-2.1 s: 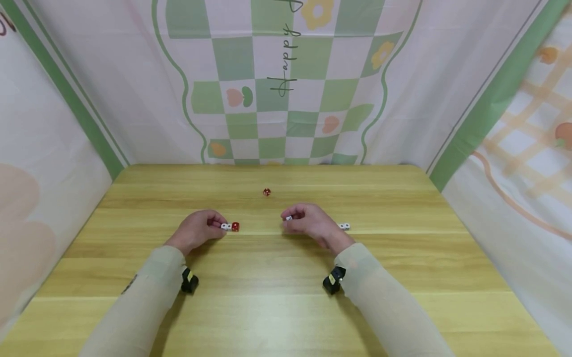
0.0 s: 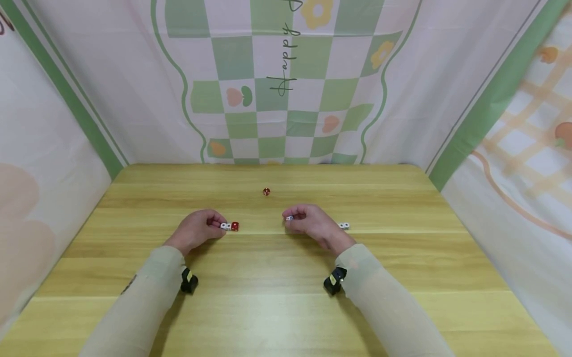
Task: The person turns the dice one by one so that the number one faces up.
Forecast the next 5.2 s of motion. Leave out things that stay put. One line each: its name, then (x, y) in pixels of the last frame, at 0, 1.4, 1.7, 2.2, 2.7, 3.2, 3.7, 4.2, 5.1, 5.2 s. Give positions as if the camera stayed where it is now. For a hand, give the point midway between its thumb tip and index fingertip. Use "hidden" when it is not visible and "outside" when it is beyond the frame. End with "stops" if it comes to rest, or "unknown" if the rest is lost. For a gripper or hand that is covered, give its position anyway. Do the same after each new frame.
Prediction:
small white die: (290, 218) (289, 217) (290, 217) (289, 217) (290, 217) (298, 213) (321, 206) (353, 209) (356, 224) (355, 224)
right hand: (296, 221) (297, 220) (298, 220) (299, 219) (299, 219) (307, 215) (331, 207) (363, 211) (366, 227) (365, 227)

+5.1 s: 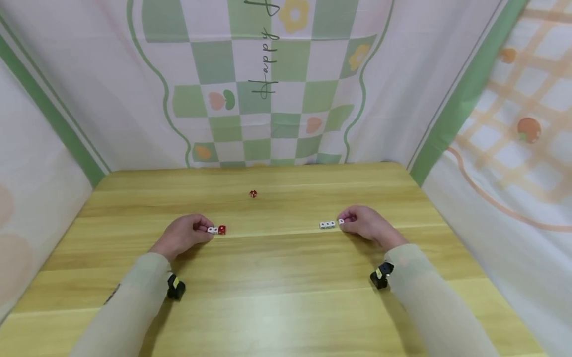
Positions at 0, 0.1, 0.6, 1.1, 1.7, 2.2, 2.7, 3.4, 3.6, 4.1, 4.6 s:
left hand: (225, 233) (225, 233) (225, 233) (225, 233) (222, 218) (238, 199) (255, 190) (266, 190) (268, 192) (267, 198) (266, 201)

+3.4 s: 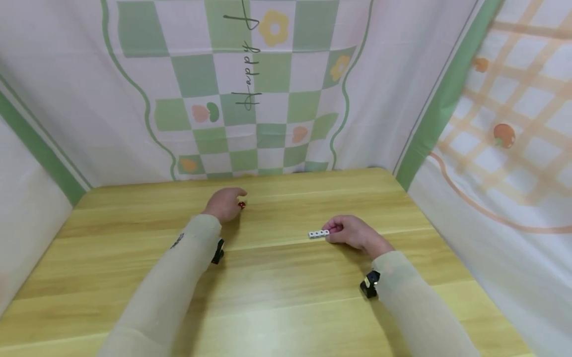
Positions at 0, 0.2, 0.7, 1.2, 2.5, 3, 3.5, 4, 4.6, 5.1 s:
red die: (242, 205) (242, 205) (242, 206) (241, 208) (245, 215) (247, 224) (248, 227) stops
left hand: (253, 200) (256, 201) (255, 208) (254, 210) (260, 216) (262, 226) (263, 228) stops

